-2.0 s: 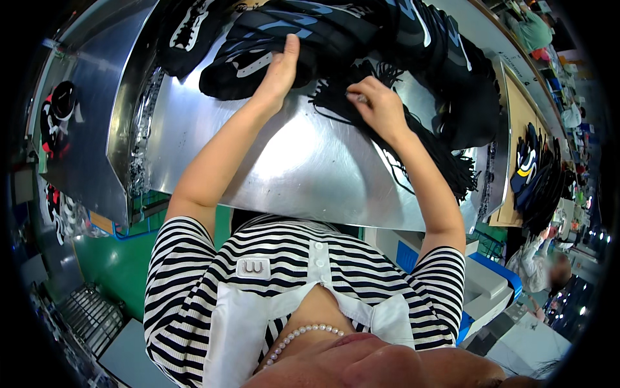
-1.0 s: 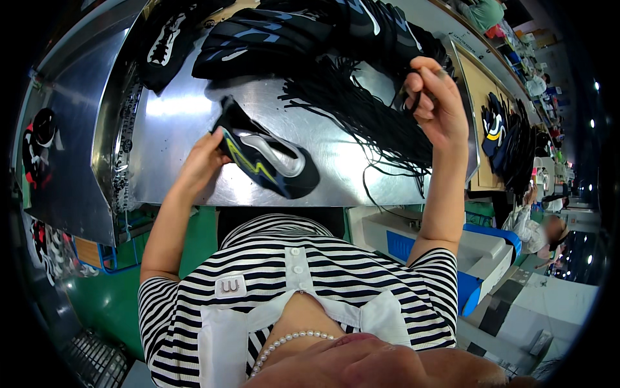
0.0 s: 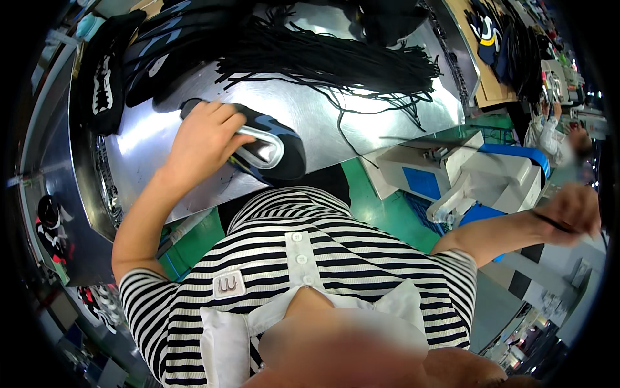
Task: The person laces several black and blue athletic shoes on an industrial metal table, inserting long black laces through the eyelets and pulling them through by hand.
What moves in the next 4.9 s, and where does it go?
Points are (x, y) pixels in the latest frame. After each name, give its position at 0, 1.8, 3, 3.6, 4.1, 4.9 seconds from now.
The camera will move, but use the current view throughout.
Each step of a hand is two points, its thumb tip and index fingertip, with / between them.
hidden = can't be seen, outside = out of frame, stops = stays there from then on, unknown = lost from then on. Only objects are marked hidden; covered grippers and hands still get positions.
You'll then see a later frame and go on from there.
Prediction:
black and blue shoe upper: (252, 144) (217, 141) (217, 149) (216, 131) (175, 102) (228, 136)
black shoelace: (552, 222) (248, 156) (250, 158) (253, 138) (260, 109) (253, 121)
lacing hook tool: hidden (263, 138) (255, 132) (296, 78) (310, 187) (268, 85)
left hand: (245, 139)/(237, 123) (226, 135)/(239, 137) (234, 144)/(239, 137) (221, 144)/(216, 136) (167, 116)/(162, 104) (251, 139)/(238, 136)
right hand: (587, 235)/(593, 227) (244, 146)/(244, 146) (262, 136)/(261, 126) (272, 92)/(277, 89) (300, 192)/(296, 187) (247, 94)/(247, 91)

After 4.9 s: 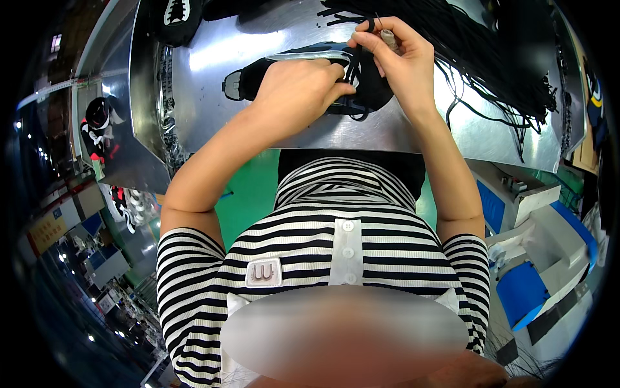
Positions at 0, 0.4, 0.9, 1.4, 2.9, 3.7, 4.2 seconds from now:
black and blue shoe upper: (320, 78) (319, 75) (324, 73) (314, 77) (330, 78) (338, 65) (376, 69)
black shoelace: (356, 70) (357, 72) (353, 57) (347, 75) (348, 94) (305, 53) hidden
lacing hook tool: (387, 36) (376, 62) (364, 91) (370, 108) (418, 71) (429, 67) hidden
left hand: (347, 90)/(331, 81) (345, 79)/(333, 75) (345, 76)/(332, 72) (325, 94)/(331, 86) (335, 78)/(337, 75) (237, 58)/(238, 55) (355, 64)/(361, 56)
right hand: (358, 37)/(357, 33) (367, 68)/(374, 60) (363, 95)/(369, 90) (379, 113)/(384, 99) (399, 73)/(405, 65) (408, 64)/(416, 63) (372, 73)/(369, 63)

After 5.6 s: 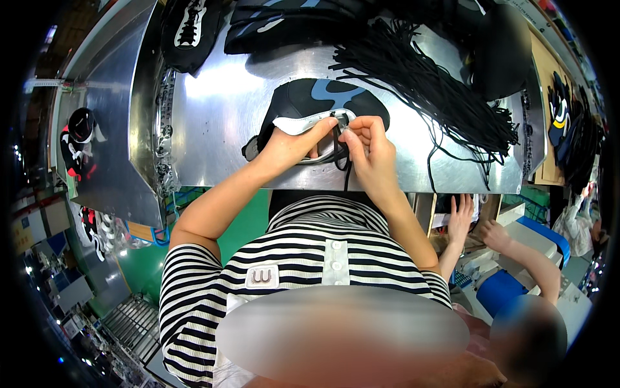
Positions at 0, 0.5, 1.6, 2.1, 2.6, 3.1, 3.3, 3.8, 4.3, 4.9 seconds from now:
black and blue shoe upper: (320, 118) (318, 121) (321, 125) (329, 129) (325, 117) (329, 118) (326, 117) (332, 120) (334, 122) (328, 135)
black shoelace: (339, 145) (345, 155) (351, 151) (353, 143) (353, 138) (354, 128) (352, 126) (357, 127) (355, 129) (336, 144)
lacing hook tool: (347, 128) (346, 129) (350, 97) (351, 95) (376, 87) (353, 139) (349, 136) (356, 141) (352, 141) (347, 142)
left hand: (332, 124)/(331, 130) (332, 139)/(330, 135) (339, 123)/(339, 111) (321, 152)/(314, 151) (322, 140)/(320, 134) (328, 127)/(323, 115) (330, 129)/(323, 117) (339, 136)/(329, 123) (343, 149)/(344, 135) (326, 161)/(329, 156)
right hand: (342, 135)/(352, 126) (353, 130)/(356, 128) (354, 103)/(352, 98) (353, 99)/(354, 94) (372, 95)/(370, 84) (349, 142)/(353, 134) (348, 141)/(354, 138) (355, 147)/(361, 143) (347, 140)/(352, 141) (341, 147)/(338, 139)

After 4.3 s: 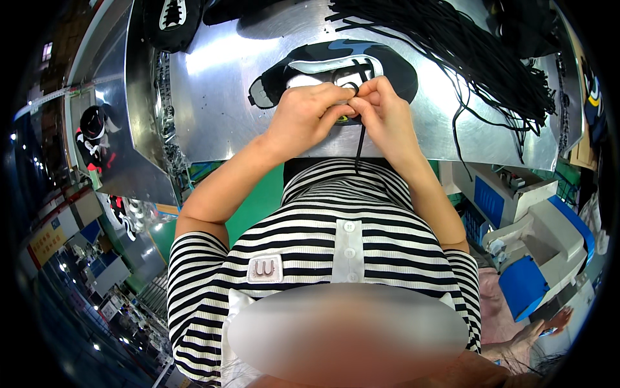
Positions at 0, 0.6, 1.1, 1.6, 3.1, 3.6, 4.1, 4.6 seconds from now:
black and blue shoe upper: (334, 80) (329, 95) (329, 94) (330, 102) (317, 89) (323, 77) (337, 79) (334, 74)
black shoelace: (360, 85) (339, 104) (344, 105) (358, 109) (348, 125) (354, 87) (351, 79) (360, 81)
lacing hook tool: (358, 100) (353, 101) (357, 114) hidden (342, 86) (361, 92) (378, 97) (394, 103)
left hand: (348, 110)/(348, 94) (329, 124)/(332, 119) (327, 123)/(330, 117) (333, 130)/(335, 122) (334, 105)/(339, 73) (325, 78)/(323, 47) (284, 72)/(293, 49) (347, 94)/(336, 73)
right hand: (354, 99)/(359, 99) (345, 107)/(342, 99) (354, 119)/(343, 105) (375, 71)/(372, 53) (343, 94)/(352, 78) (378, 78)/(380, 69) (377, 69)/(380, 66) (381, 98)/(379, 101)

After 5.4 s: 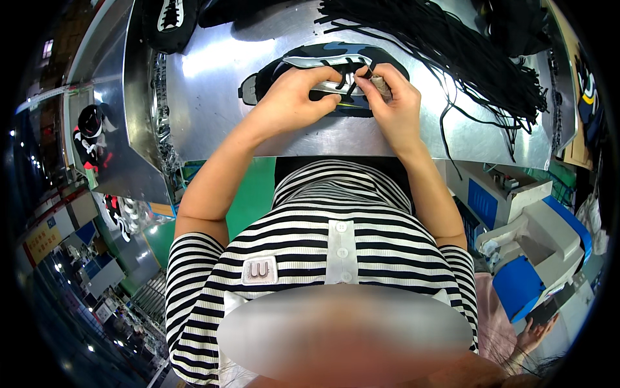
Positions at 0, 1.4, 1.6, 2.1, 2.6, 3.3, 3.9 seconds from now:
black and blue shoe upper: (327, 80) (334, 87) (331, 87) (330, 88) (334, 92) (321, 93) (326, 88)
black shoelace: (351, 78) (356, 95) (350, 89) (357, 111) (352, 90) (346, 96) (347, 96)
lacing hook tool: (380, 85) hidden (443, 111) (363, 81) (401, 71) (363, 64) (373, 89)
left hand: (342, 101)/(336, 84) (341, 114)/(335, 107) (337, 110)/(331, 104) (340, 108)/(337, 102) (345, 103)/(338, 58) (343, 90)/(329, 72) (340, 87)/(330, 68)
right hand: (359, 80)/(363, 74) (357, 120)/(371, 114) (423, 107)/(427, 92) (352, 88)/(351, 77) (372, 77)/(369, 67) (352, 71)/(353, 69) (361, 91)/(363, 82)

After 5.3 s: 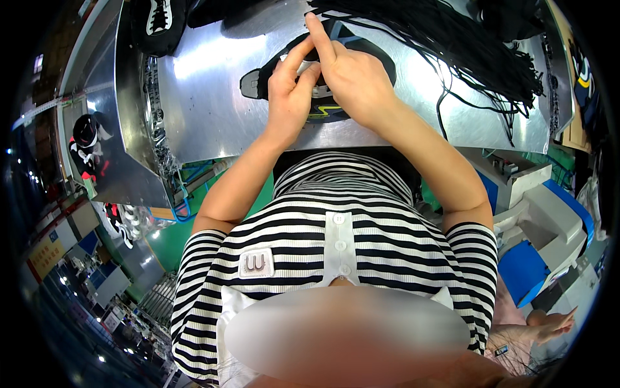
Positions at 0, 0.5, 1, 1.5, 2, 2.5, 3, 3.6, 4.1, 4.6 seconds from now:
black and blue shoe upper: (320, 78) (324, 77) (324, 76) (330, 80) (333, 76) (332, 75) (328, 74) (327, 73) (336, 81) (335, 97)
black shoelace: hidden hidden (344, 76) (344, 64) (335, 67) (345, 70) (339, 65) (344, 63) (352, 75) (359, 95)
lacing hook tool: hidden hidden (384, 56) (367, 98) (343, 155) (376, 103) (368, 67) (348, 93) (348, 104) (384, 56)
left hand: (316, 69)/(316, 41) (322, 80)/(321, 44) (326, 68)/(312, 34) (324, 67)/(329, 50) (318, 40)/(321, 37) (322, 96)/(320, 69) (335, 94)/(328, 74) (333, 92)/(322, 74) (335, 108)/(339, 90) (328, 134)/(314, 119)
right hand: (328, 72)/(317, 20) (333, 80)/(338, 53) (365, 52)/(367, 44) (350, 89)/(339, 71) (332, 143)/(324, 136) (352, 103)/(355, 94) (342, 64)/(344, 65) (350, 97)/(358, 98) (350, 102)/(356, 104) (371, 56)/(372, 53)

